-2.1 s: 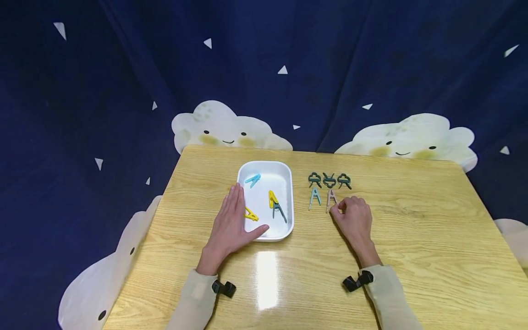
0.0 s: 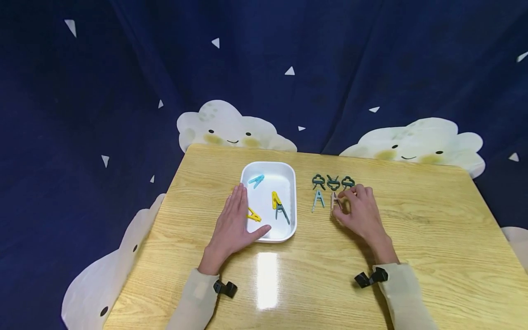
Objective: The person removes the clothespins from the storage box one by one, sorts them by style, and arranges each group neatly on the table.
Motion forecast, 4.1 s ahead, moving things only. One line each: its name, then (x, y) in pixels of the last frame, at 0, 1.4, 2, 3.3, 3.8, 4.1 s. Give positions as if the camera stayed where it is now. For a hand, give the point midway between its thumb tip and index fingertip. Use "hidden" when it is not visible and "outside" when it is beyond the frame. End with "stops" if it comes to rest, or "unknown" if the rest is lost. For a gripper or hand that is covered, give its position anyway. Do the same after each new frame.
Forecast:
dark teal clothespin: (281, 212) (280, 209) hidden (268, 209) (265, 206) (270, 211)
right hand: (341, 202) (286, 209) (281, 213) (275, 218) (274, 209) (277, 207)

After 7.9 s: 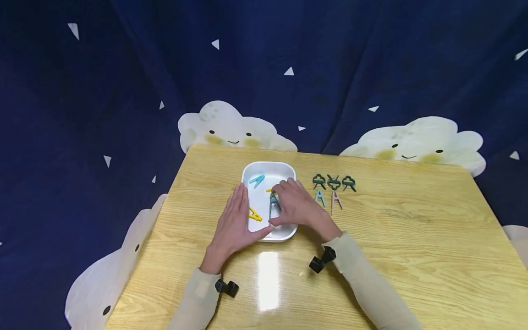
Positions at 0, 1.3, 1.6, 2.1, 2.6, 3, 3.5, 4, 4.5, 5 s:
dark teal clothespin: (274, 202) (319, 192) (330, 192) (345, 196) (353, 199) stops
right hand: (274, 207) (319, 196) (329, 197) (344, 199) (352, 203) (351, 204) (351, 202) (351, 200) (328, 199) (294, 212)

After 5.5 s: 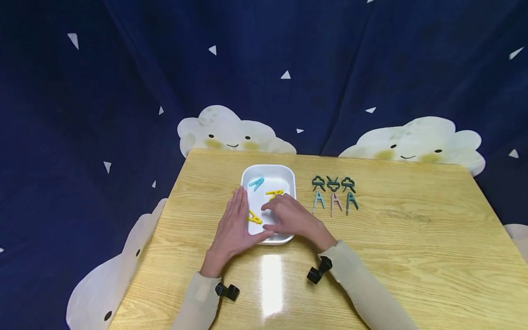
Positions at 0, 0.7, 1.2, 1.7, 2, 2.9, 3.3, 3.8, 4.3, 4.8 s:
bright blue clothespin: (257, 183) (257, 183) (257, 189) (257, 187) (254, 191) (258, 196) stops
right hand: (265, 218) (262, 188) (261, 188) (265, 189) (257, 191) (261, 196) (259, 199) stops

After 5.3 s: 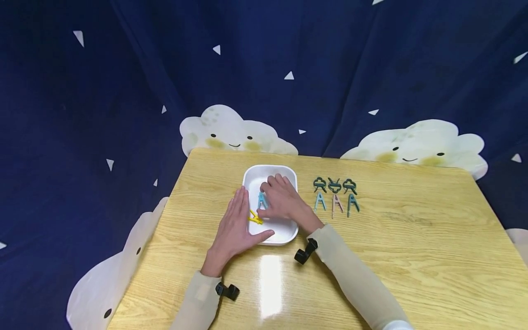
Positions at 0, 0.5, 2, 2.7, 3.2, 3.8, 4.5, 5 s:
bright blue clothespin: (262, 200) (273, 203) (316, 213) (321, 218) stops
right hand: (263, 202) (273, 204) (316, 214) (321, 220) (321, 220) (318, 216) (287, 214) (268, 219)

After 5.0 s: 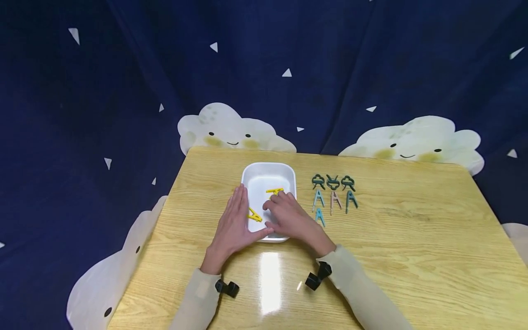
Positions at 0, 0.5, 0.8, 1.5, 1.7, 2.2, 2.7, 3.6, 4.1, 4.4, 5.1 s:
yellow clothespin: (255, 216) (255, 217) (256, 215) (258, 216) (258, 216) (257, 217) (258, 217) (259, 217) (259, 212) (261, 211) (280, 203)
right hand: (267, 217) (260, 216) (268, 219) (264, 225) (259, 220) (256, 218) (261, 219) (262, 218) (261, 212) (263, 211) (281, 205)

